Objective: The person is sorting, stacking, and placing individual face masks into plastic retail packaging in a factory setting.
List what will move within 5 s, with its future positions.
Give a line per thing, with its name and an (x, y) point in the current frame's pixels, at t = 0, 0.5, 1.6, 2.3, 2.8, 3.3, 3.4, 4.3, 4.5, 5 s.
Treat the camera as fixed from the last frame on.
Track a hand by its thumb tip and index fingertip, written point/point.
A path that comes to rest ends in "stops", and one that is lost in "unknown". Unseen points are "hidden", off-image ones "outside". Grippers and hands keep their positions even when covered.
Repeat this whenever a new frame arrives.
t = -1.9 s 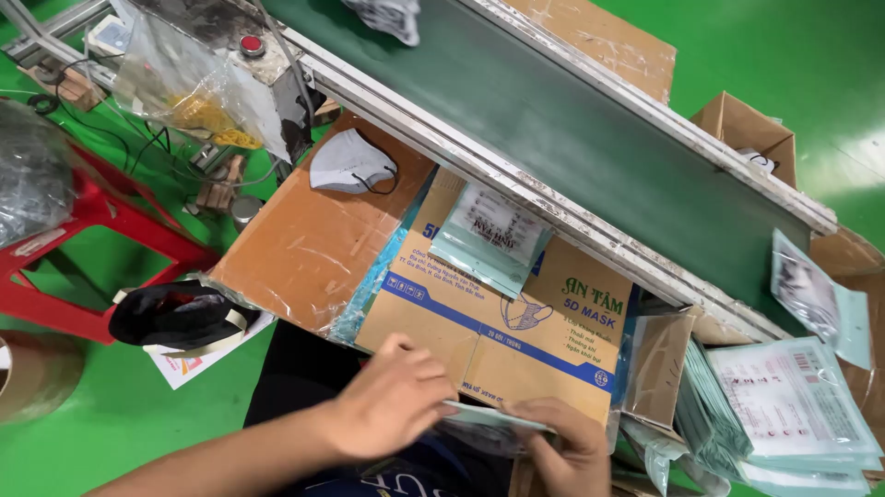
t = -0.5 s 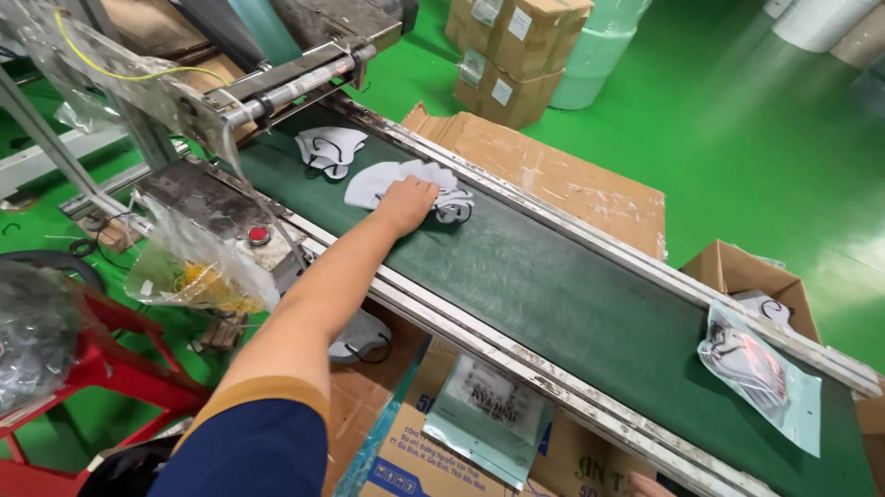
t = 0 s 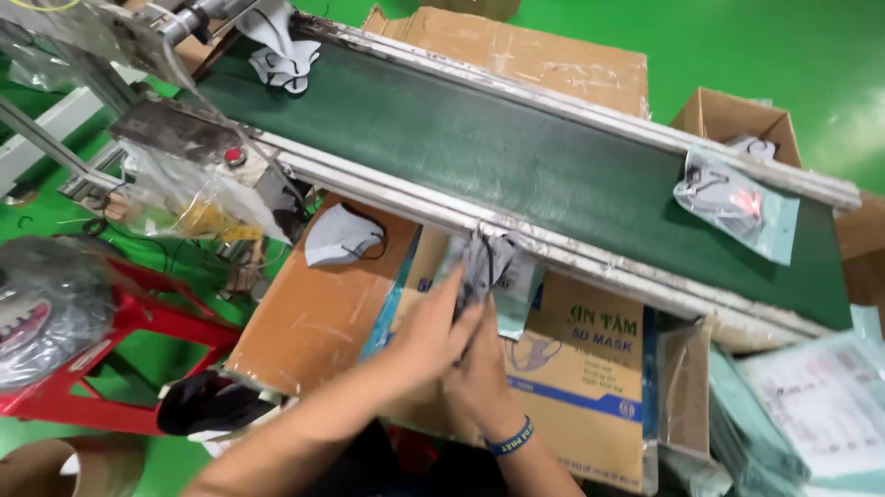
teal plastic mask pouch: (514, 287) (514, 287) (514, 287) (492, 291) (490, 294) (517, 359) (527, 333) (461, 477) (457, 479) (481, 488)
stack of grey face masks: (481, 273) (449, 399) (464, 399) (456, 392) (465, 412) (438, 351) (436, 340) (457, 496) outside outside
left hand: (476, 302)/(459, 258) (439, 421)/(454, 350) (429, 450)/(434, 357) (445, 395)/(469, 327) (469, 406)/(483, 358) (437, 345)/(444, 327) (447, 336)/(448, 321) (441, 452)/(434, 421) (443, 458)/(433, 436) (444, 475)/(441, 457)
right hand: (442, 342)/(471, 295) (457, 441)/(475, 368) (447, 424)/(456, 394) (488, 338)/(491, 335) (497, 310)/(492, 301) (491, 328)/(484, 314) (473, 334)/(473, 310) (476, 448)/(474, 434) (467, 452)/(468, 443) (498, 465)/(495, 455)

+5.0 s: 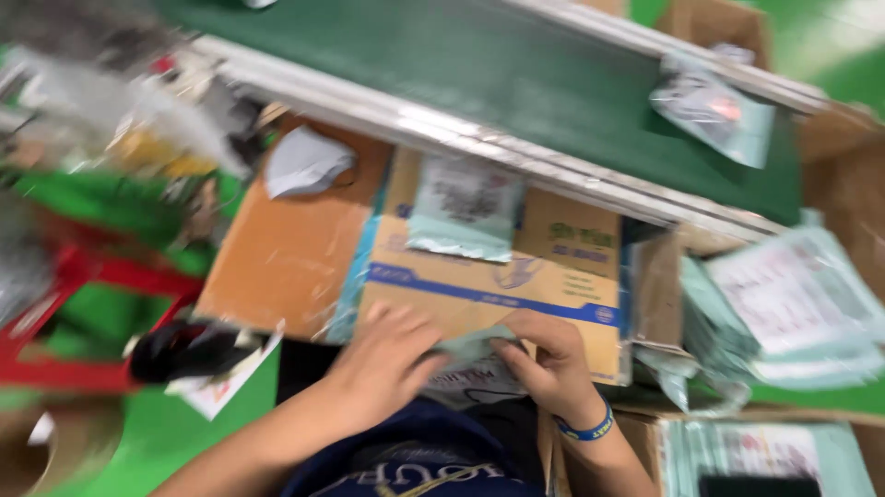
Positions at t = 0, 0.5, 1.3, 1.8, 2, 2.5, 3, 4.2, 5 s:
teal plastic mask pouch: (477, 370) (643, 163) (667, 75) stops
stack of grey face masks: (477, 382) (630, 194) (664, 81) stops
stack of grey face masks: outside outside outside outside (509, 66) (417, 280) (407, 292) (389, 278) (391, 293)
left hand: (439, 366)/(434, 350) (438, 207)/(437, 191) (355, 50)/outside (428, 37)/outside (480, 158)/(474, 93) (407, 312)/(419, 229) (424, 326)/(425, 247) (407, 311)/(420, 284) (414, 324)/(415, 248)
right hand: (490, 350)/(486, 341) (730, 152)/(728, 155) (549, 256)/(550, 245) (510, 223)/(520, 198) (444, 208)/(493, 142) (442, 287)/(456, 243) (440, 311)/(445, 281) (500, 265)/(502, 263) (428, 324)/(434, 268)

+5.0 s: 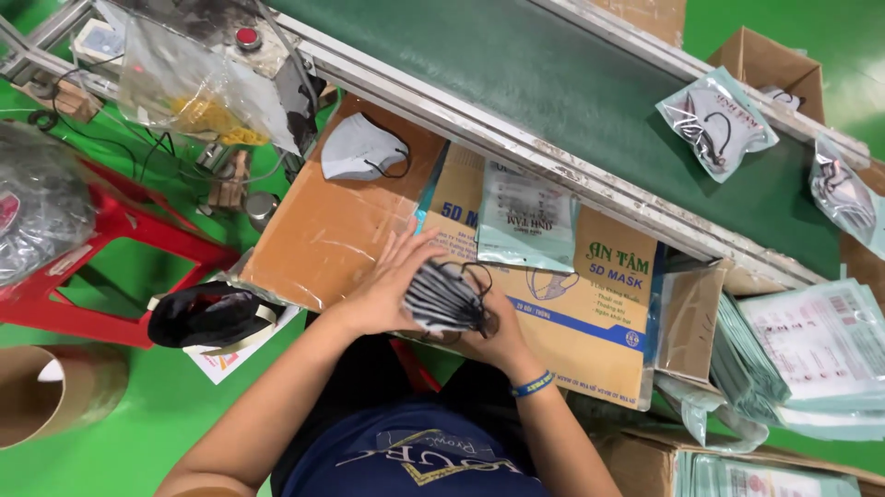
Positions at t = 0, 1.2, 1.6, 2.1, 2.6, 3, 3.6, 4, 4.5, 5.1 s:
teal plastic mask pouch: (527, 215) (525, 218) (495, 231) (497, 224) (488, 258) (538, 257) (499, 332) (491, 390) (467, 390) (507, 354)
stack of grey face masks: (447, 297) (393, 246) (470, 350) (473, 350) (468, 297) (471, 244) (510, 326) (496, 399) (471, 397) (501, 366)
left hand: (432, 327)/(445, 251) (385, 275)/(382, 253) (460, 351)/(474, 309) (463, 341)/(477, 325) (452, 303)/(466, 285) (467, 255)/(464, 245) (487, 364)/(500, 358) (475, 388)/(484, 376) (450, 378)/(456, 361) (495, 325)/(479, 311)
right hand: (445, 328)/(459, 273) (541, 264)/(531, 244) (488, 286)/(492, 280) (501, 260)/(499, 241) (510, 249)/(494, 244) (476, 271)/(484, 232) (481, 306)/(492, 274) (485, 363)/(483, 347) (476, 362)/(476, 354) (561, 319)/(551, 308)

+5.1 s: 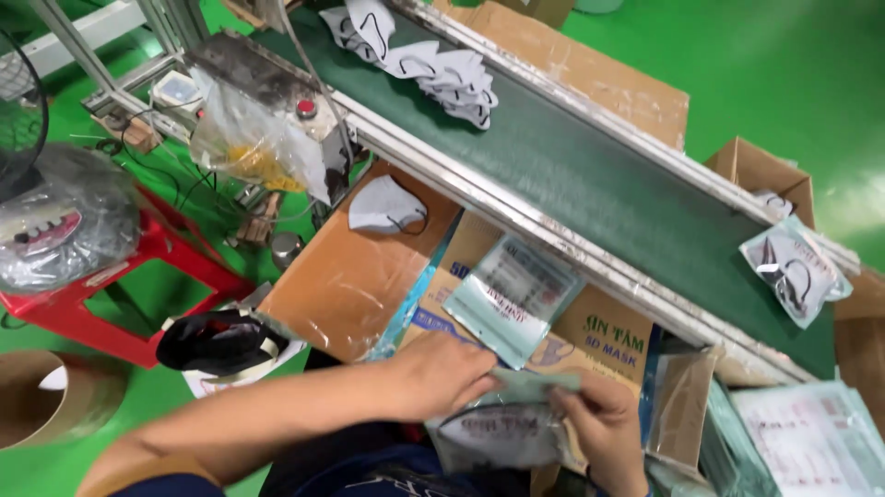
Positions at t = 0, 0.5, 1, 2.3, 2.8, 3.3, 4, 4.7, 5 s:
teal plastic mask pouch: (505, 421) (726, 266) stops
teal plastic mask pouch: (513, 297) (513, 297) (513, 297) (513, 297) (513, 297) (513, 297) (524, 299) (517, 330) (546, 329)
stack of grey face masks: (498, 433) (720, 269) stops
stack of grey face masks: (442, 79) (455, 103) (544, 150) (448, 338) (448, 349) (468, 360) (476, 403) (474, 363) (477, 317)
left hand: (496, 389)/(482, 373) (445, 145)/(472, 103) (524, 168)/(518, 122) (433, 364)/(441, 341) (441, 390)/(452, 313) (447, 410)/(463, 338) (471, 407)/(477, 370) (459, 372)/(474, 353) (473, 335)/(474, 322)
right hand: (561, 396)/(553, 384) (786, 361)/(809, 358) (526, 256)/(578, 207) (539, 341)/(533, 335) (442, 382)/(457, 340) (448, 398)/(453, 364) (513, 363)/(513, 353) (528, 331)/(514, 321) (479, 340)/(489, 306)

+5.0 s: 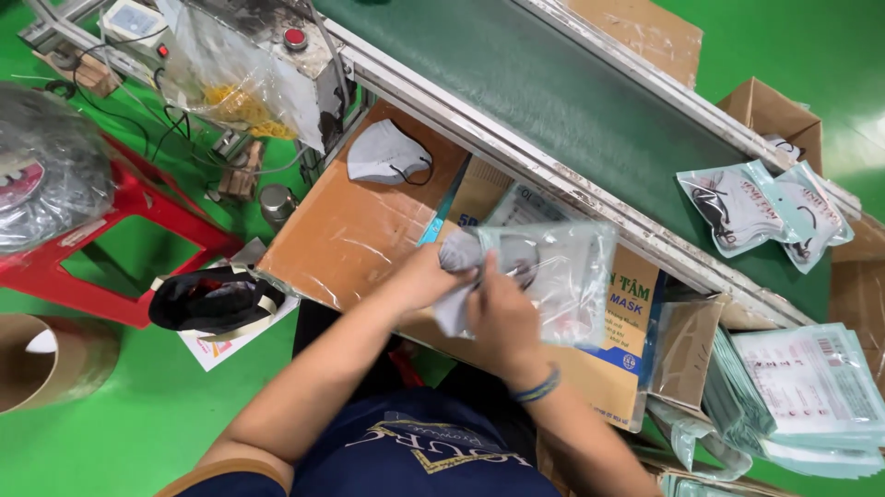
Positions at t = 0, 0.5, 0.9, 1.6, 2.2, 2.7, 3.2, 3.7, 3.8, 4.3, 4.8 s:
teal plastic mask pouch: (549, 280) (492, 389) (493, 372) (754, 213) (772, 234) stops
teal plastic mask pouch: (528, 207) (528, 207) (528, 207) (528, 207) (528, 207) (528, 207) (528, 207) (528, 207) (528, 207) (528, 207) (557, 254)
stack of grey face masks: (477, 269) (495, 400) (491, 386) (734, 221) (766, 236) stops
stack of grey face masks: hidden hidden (479, 58) (447, 1) (484, 34) (488, 289) (458, 330) (462, 337) (457, 332) (459, 343) (475, 358)
left hand: (471, 286)/(471, 273) (481, 396)/(492, 382) (474, 357)/(473, 339) (453, 59)/(472, 13) (472, 61)/(476, 33) (465, 309)/(482, 213) (438, 344)/(457, 290) (443, 358)/(463, 300) (443, 347)/(458, 300) (454, 336)/(465, 305) (471, 356)/(485, 322)
right hand: (479, 292)/(488, 257) (481, 376)/(488, 320) (503, 359)/(496, 349) (805, 242)/(817, 244) (575, 242)/(593, 217) (482, 313)/(495, 270) (454, 352)/(474, 314) (457, 361)/(482, 311) (454, 356)/(473, 314) (496, 322)/(499, 302) (511, 292)/(514, 284)

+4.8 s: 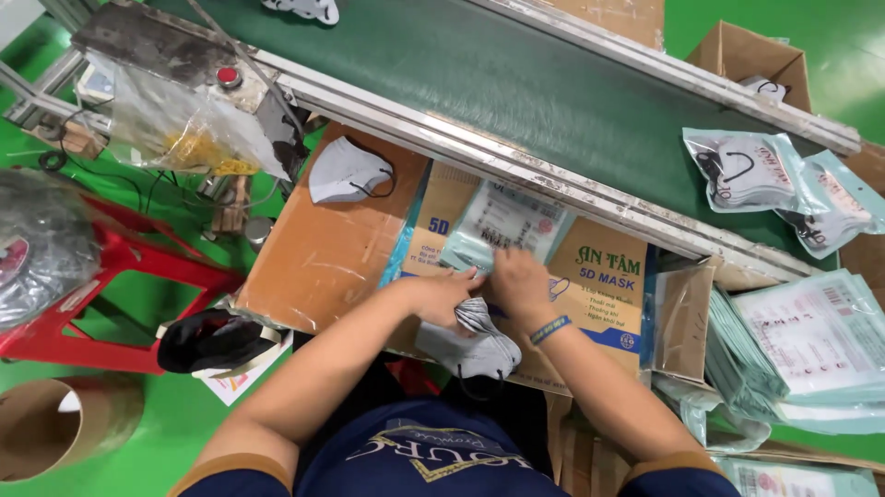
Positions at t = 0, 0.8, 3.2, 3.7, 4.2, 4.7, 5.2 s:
teal plastic mask pouch: (505, 231) (532, 257) (616, 220) (722, 120) stops
stack of grey face masks: (473, 342) (443, 270) (603, 244) (717, 118) stops
stack of grey face masks: (304, 8) (304, 8) (304, 8) (304, 8) outside (515, 250) (441, 320)
left hand: (466, 341)/(478, 305) (443, 272)/(452, 250) (394, 304)/(397, 293) (383, 86)/(389, 8) (430, 33)/(430, 21) (447, 274)/(446, 185) (433, 321)/(439, 276)
right hand: (499, 271)/(501, 264) (479, 261)/(478, 235) (670, 251)/(666, 248) (616, 284)/(627, 270) (593, 280)/(595, 273) (505, 274)/(505, 244) (450, 349)/(467, 287)

